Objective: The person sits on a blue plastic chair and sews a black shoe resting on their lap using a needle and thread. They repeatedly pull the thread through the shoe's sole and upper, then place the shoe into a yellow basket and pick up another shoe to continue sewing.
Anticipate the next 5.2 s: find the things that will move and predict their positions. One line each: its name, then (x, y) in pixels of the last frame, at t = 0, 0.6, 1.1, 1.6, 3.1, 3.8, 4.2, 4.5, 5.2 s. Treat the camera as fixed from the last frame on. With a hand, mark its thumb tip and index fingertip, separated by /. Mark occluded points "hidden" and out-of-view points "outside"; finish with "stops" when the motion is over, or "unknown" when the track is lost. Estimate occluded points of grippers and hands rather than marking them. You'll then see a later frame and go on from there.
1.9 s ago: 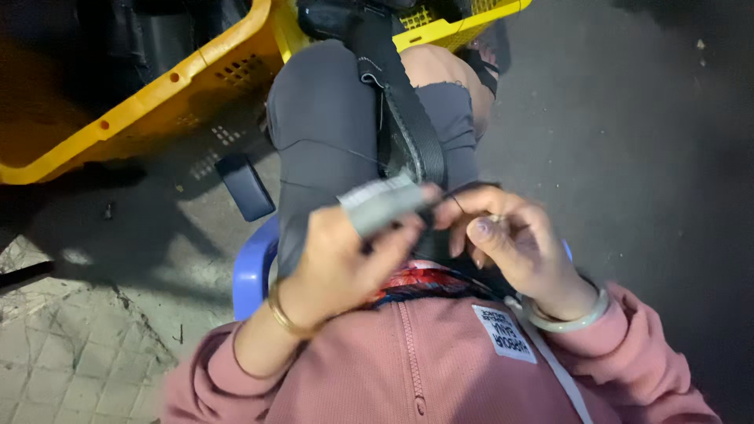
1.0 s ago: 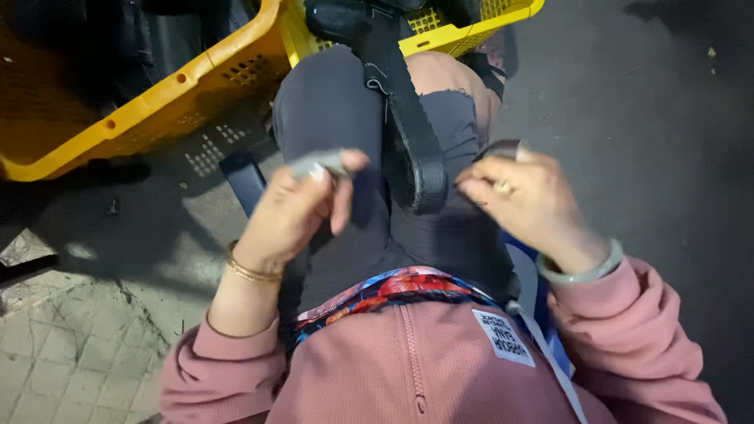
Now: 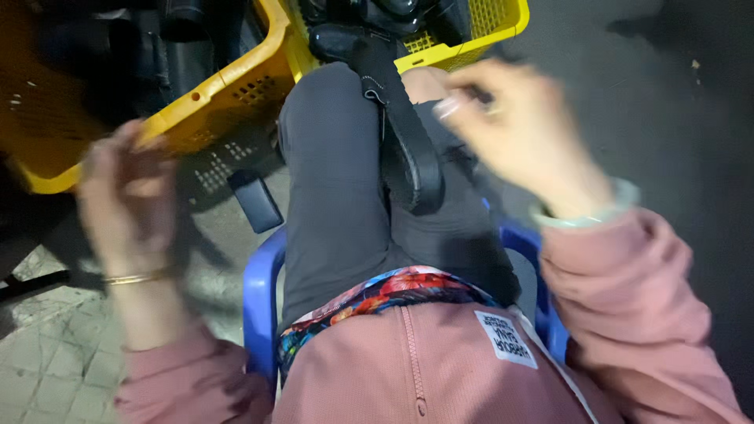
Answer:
black leather sandal: (398, 121) (415, 135) (410, 137) (408, 135) (370, 145) (406, 140) (408, 142) (401, 138) (401, 138)
wooden-handled sewing awl: (489, 106) (467, 180) (485, 204) (476, 236) (459, 268) (484, 242) (509, 277) (529, 305) hidden
black sewing thread: hidden hidden hidden hidden hidden hidden hidden (388, 201) (356, 193)
left hand: (107, 146)/(120, 143) (353, 229)/(323, 246) (349, 221)/(327, 172) (436, 241)/(419, 167) (384, 246)/(393, 235) (406, 240)/(413, 189) (430, 226)/(440, 204) (353, 188)/(376, 166) (413, 292)/(435, 281)
right hand: (444, 105)/(446, 86) (438, 187)/(428, 146) (486, 215)/(465, 190) (482, 252)/(451, 217) (566, 390)/(562, 333) (493, 250)/(449, 205) (617, 299)/(546, 257) (531, 300)/(499, 295) (471, 287)/(437, 241)

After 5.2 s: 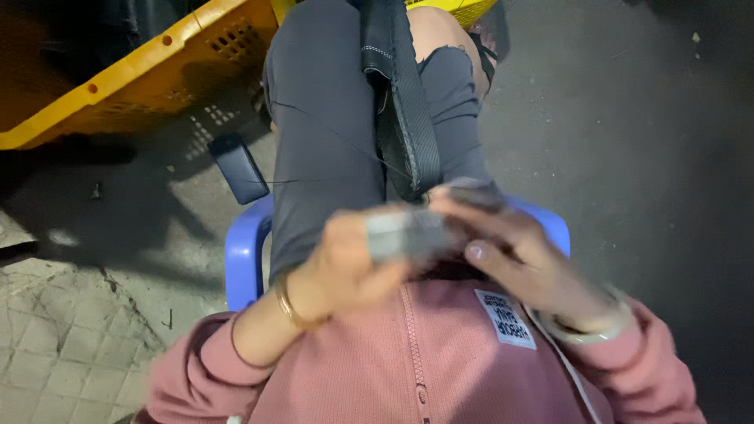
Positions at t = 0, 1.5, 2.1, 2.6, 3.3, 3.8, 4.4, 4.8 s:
wooden-handled sewing awl: hidden (493, 160) (471, 192) (470, 188) (464, 195) (456, 195) (479, 208) (507, 219)
black sewing thread: (348, 147) hidden hidden (283, 167) (303, 183) (278, 169) (385, 182) (440, 188)
left hand: (408, 253)/(431, 243) (287, 149)/(294, 128) (411, 208)/(386, 149) (438, 206)/(394, 165) (402, 253)/(391, 253) (380, 188)/(374, 203) (415, 208)/(428, 155) (417, 193)/(438, 159)
right hand: (470, 248)/(434, 202) (494, 184)/(479, 154) (482, 209)/(442, 176) (468, 198)/(444, 172) (466, 200)/(454, 172) (453, 200)/(432, 161) (508, 217)/(439, 181) (553, 220)/(469, 194)

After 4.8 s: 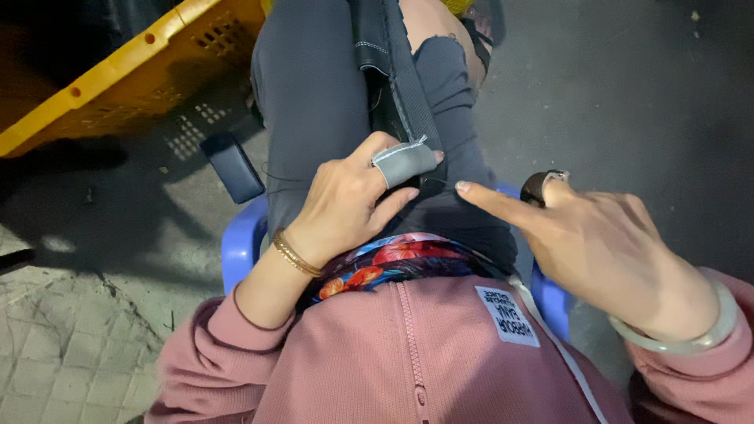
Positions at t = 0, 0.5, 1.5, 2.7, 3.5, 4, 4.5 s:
black sewing thread: (438, 183) (468, 193) (437, 181) hidden hidden hidden hidden
left hand: (416, 189)/(436, 154) (419, 178)/(435, 155) (397, 226)/(420, 180) (156, 26)/(205, 33) (123, 156)/(108, 149) (431, 214)/(392, 145) (433, 202)/(397, 154)
right hand: (557, 213)/(469, 189) (612, 237)/(531, 195) (459, 185)/(433, 189) (491, 167)/(510, 195) (484, 195)/(434, 163) (503, 190)/(438, 170) (463, 193)/(446, 169)

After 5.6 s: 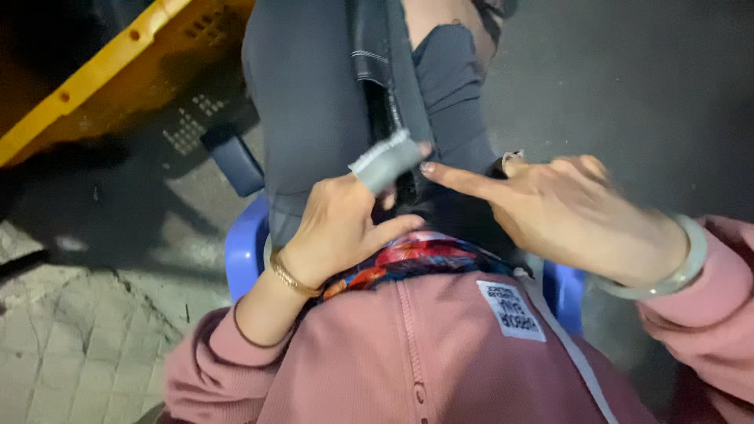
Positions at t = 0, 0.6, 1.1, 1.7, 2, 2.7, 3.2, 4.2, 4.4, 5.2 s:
black leather sandal: (389, 94) (396, 96) (392, 91) (390, 89) (388, 83) (388, 83) (388, 83) (388, 83) (387, 86) (393, 60)
wooden-handled sewing awl: hidden (529, 242) (493, 193) (472, 178) (483, 199) (709, 95) (504, 194) (463, 44) (457, 40) outside
black sewing thread: hidden hidden (439, 198) (441, 150) (445, 162) (470, 162) (490, 161) hidden hidden hidden
left hand: (421, 220)/(421, 148) (375, 169)/(409, 148) (424, 193)/(429, 159) (421, 162)/(419, 156) (384, 191)/(394, 163) (352, 240)/(306, 252) (156, 32)/(195, 4) (161, 123)/(99, 96) (425, 129)/(360, 128) (434, 142)/(423, 62)
right hand: (515, 198)/(434, 167) (534, 251)/(485, 216) (449, 198)/(459, 203) (464, 122)/(466, 147) (473, 142)/(464, 171) (661, 89)/(675, 39) (530, 160)/(508, 191) (424, 53)/(433, 18) (423, 53)/(424, 31) outside

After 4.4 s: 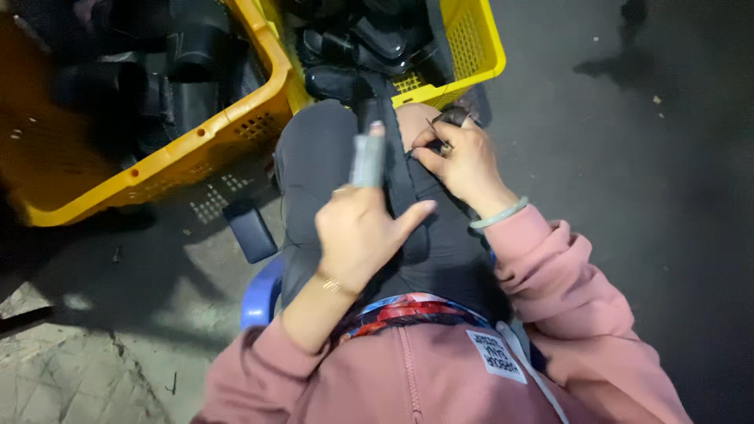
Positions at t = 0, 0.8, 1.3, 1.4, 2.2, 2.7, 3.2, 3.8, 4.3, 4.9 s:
black leather sandal: (391, 174) (396, 157) (401, 175) (405, 172) (398, 175) (403, 174) (405, 175) (402, 177) (405, 178) (398, 175)
wooden-handled sewing awl: (443, 145) (465, 118) (448, 169) (475, 179) (453, 258) (461, 249) (446, 250) (440, 253) (465, 251) (498, 248)
left hand: (420, 206)/(371, 204) (427, 216)/(418, 160) (392, 285)/(383, 271) (317, 299)/(297, 288) (420, 275)/(380, 235) (429, 271)/(388, 226) (424, 279)/(400, 220) (404, 267)/(403, 226) (409, 247)/(419, 225) (291, 194)/(274, 173)
right hand: (418, 153)/(419, 139) (443, 110)/(438, 111) (420, 180)/(425, 141) (468, 196)/(457, 169) (463, 266)/(423, 245) (481, 261)/(429, 242) (449, 263)/(441, 246) (447, 262)/(419, 235) (546, 284)/(470, 256) (476, 250)/(485, 263)

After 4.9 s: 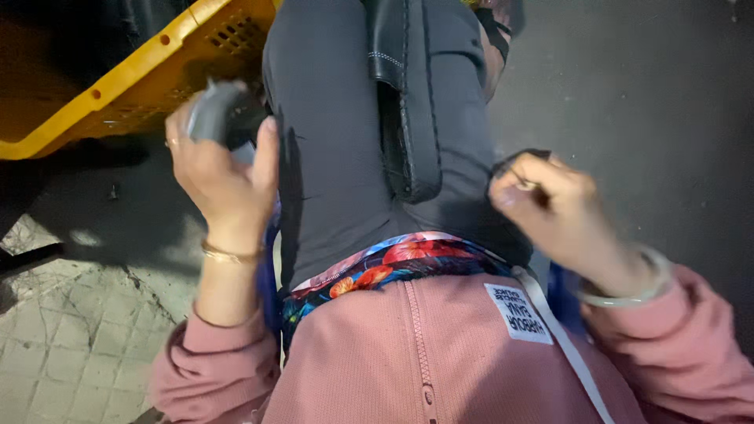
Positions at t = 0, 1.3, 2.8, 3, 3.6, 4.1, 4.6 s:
wooden-handled sewing awl: (524, 184) (509, 178) (468, 186) (480, 179) (459, 181) (454, 180) (487, 179)
black sewing thread: (330, 144) (354, 157) hidden hidden hidden hidden hidden
left hand: (266, 118)/(241, 89) (263, 106)/(294, 82) (427, 216)/(371, 174) (435, 210)/(385, 163) (428, 216)/(402, 144) (412, 195)/(392, 177) (419, 181)/(433, 146)
right hand: (496, 186)/(506, 202) (475, 180)/(476, 181) (475, 199)/(433, 169) (520, 189)/(441, 169) (454, 199)/(445, 169) (465, 198)/(431, 157) (522, 197)/(461, 167)

